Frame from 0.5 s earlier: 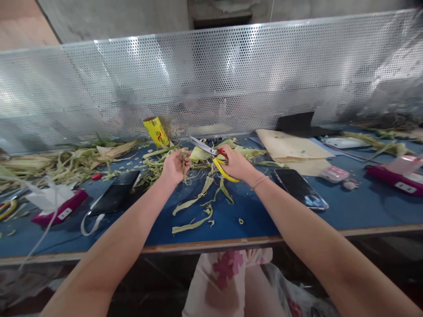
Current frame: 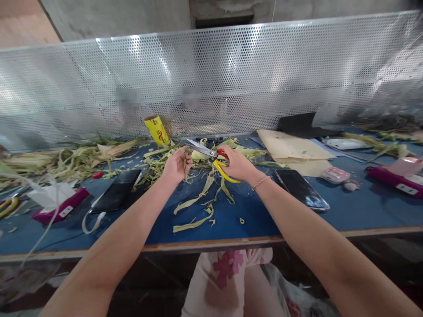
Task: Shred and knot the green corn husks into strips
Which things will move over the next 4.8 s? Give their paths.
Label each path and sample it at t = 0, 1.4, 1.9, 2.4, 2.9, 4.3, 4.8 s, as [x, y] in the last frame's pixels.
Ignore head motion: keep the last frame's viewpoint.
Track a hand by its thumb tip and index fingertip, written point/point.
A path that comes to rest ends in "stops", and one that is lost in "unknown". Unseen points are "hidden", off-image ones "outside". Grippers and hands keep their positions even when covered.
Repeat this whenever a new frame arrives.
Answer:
scissors with red and yellow handles: [216, 157] [217, 158] [217, 157] [217, 156] [216, 156] [220, 153] [250, 167]
thin knotted corn husk strip: [186, 159] [186, 159] [187, 160] [186, 164] [187, 165] [189, 163] [196, 161]
left hand: [185, 151]/[186, 148] [187, 153]/[181, 149] [189, 153]/[186, 150] [189, 154]/[186, 152] [190, 154]/[187, 153] [192, 155]/[188, 150] [201, 158]/[195, 153]
right hand: [216, 165]/[217, 153] [221, 165]/[220, 152] [221, 164]/[219, 148] [220, 163]/[220, 147] [220, 163]/[220, 146] [223, 158]/[225, 148] [222, 159]/[220, 154]

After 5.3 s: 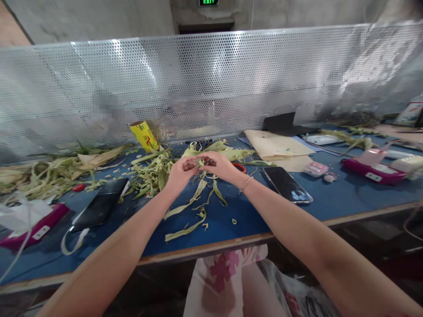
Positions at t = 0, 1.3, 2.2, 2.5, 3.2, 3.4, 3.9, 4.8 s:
left hand: [201, 170]/[197, 161] [203, 168]/[198, 160] [203, 167]/[196, 161] [202, 167]/[195, 164] [198, 163]/[192, 164] [197, 162]/[192, 164] [194, 161]/[189, 160] [200, 166]/[197, 161]
right hand: [200, 168]/[196, 159] [204, 162]/[204, 163] [204, 162]/[203, 167] [204, 160]/[203, 165] [201, 161]/[199, 160] [200, 161]/[196, 160] [197, 163]/[193, 163] [203, 157]/[203, 158]

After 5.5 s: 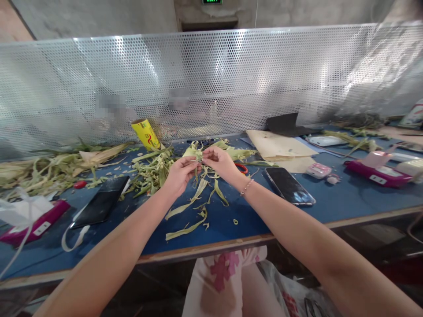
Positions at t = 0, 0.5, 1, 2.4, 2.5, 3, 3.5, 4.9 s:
scissors with red and yellow handles: [241, 168] [222, 168] hidden [201, 167] [201, 167] [202, 164] [214, 154] [242, 168]
thin knotted corn husk strip: [200, 160] [193, 162] [188, 163] [177, 158] [178, 158] [180, 157] [179, 157] [200, 162]
left hand: [201, 163]/[196, 159] [193, 162]/[188, 158] [185, 158]/[185, 157] [184, 156]/[177, 156] [185, 156]/[177, 156] [185, 156]/[176, 156] [184, 155]/[176, 154] [201, 168]/[199, 163]
right hand: [203, 160]/[203, 155] [228, 172]/[226, 168] unknown

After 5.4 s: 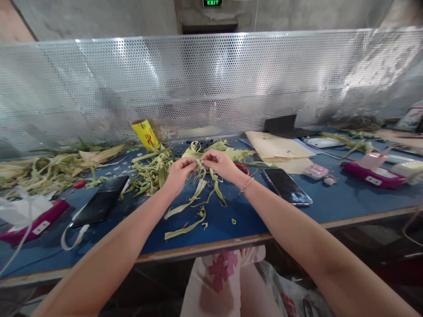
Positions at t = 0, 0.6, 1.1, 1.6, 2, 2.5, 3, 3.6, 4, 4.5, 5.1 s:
thin knotted corn husk strip: [199, 164] [199, 163] [201, 166] [200, 166] [200, 167] [154, 156] hidden hidden hidden hidden hidden
wide green corn husk: [163, 176] [163, 176] [163, 176] [163, 176] [163, 176] [163, 176] [163, 176] [158, 171] [159, 164] [204, 164] [201, 172]
left hand: [198, 165]/[197, 163] [198, 163]/[194, 162] [197, 168]/[197, 164] [198, 167]/[195, 163] [200, 169]/[198, 167] [154, 156]/[151, 151] unknown
right hand: [203, 162]/[202, 163] [205, 157]/[202, 160] [200, 171]/[197, 161] [201, 169]/[197, 164] [201, 170]/[198, 164] [212, 169]/[209, 164] [219, 171]/[212, 165] [216, 171]/[213, 168] [215, 170]/[213, 169] [201, 157]/[202, 158] [194, 171]/[204, 170]

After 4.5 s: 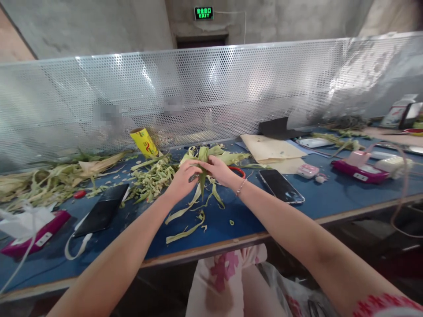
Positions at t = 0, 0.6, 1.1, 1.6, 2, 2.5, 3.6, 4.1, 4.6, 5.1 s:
wide green corn husk: [202, 169] [199, 177] [196, 174] [194, 173] [195, 172] [198, 173] [191, 164] [193, 164] [184, 169] [186, 171]
left hand: [198, 175]/[200, 172] [200, 169]/[195, 173] [198, 167]/[195, 169] [198, 167]/[194, 168] [196, 167]/[192, 166] [194, 173]/[190, 160] [188, 157]/[191, 160] [190, 160]/[192, 160] [180, 159]/[180, 170] [181, 159]/[183, 163]
right hand: [199, 162]/[200, 163] [193, 176]/[203, 175] [197, 165]/[204, 173] [197, 166]/[203, 172] [202, 165]/[204, 167] [202, 168]/[208, 169] [201, 156]/[203, 164] [203, 158]/[206, 161] [192, 177]/[196, 173] [196, 176]/[196, 172]

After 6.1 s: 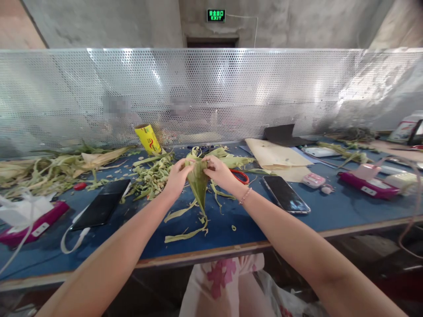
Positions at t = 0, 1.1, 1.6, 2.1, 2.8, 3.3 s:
wide green corn husk: [198, 181] [200, 185] [201, 189] [201, 180] [159, 158] [188, 170]
narrow torn corn husk piece: hidden hidden hidden hidden [241, 147] [216, 155]
left hand: [193, 169]/[195, 164] [202, 169]/[198, 167] [202, 172]/[200, 173] [195, 162]/[191, 161] [155, 153]/[152, 155] [191, 164]/[184, 161]
right hand: [206, 171]/[202, 165] [203, 168]/[202, 168] [205, 172]/[203, 174] [201, 171]/[206, 174] [236, 145]/[238, 149] [205, 169]/[208, 158]

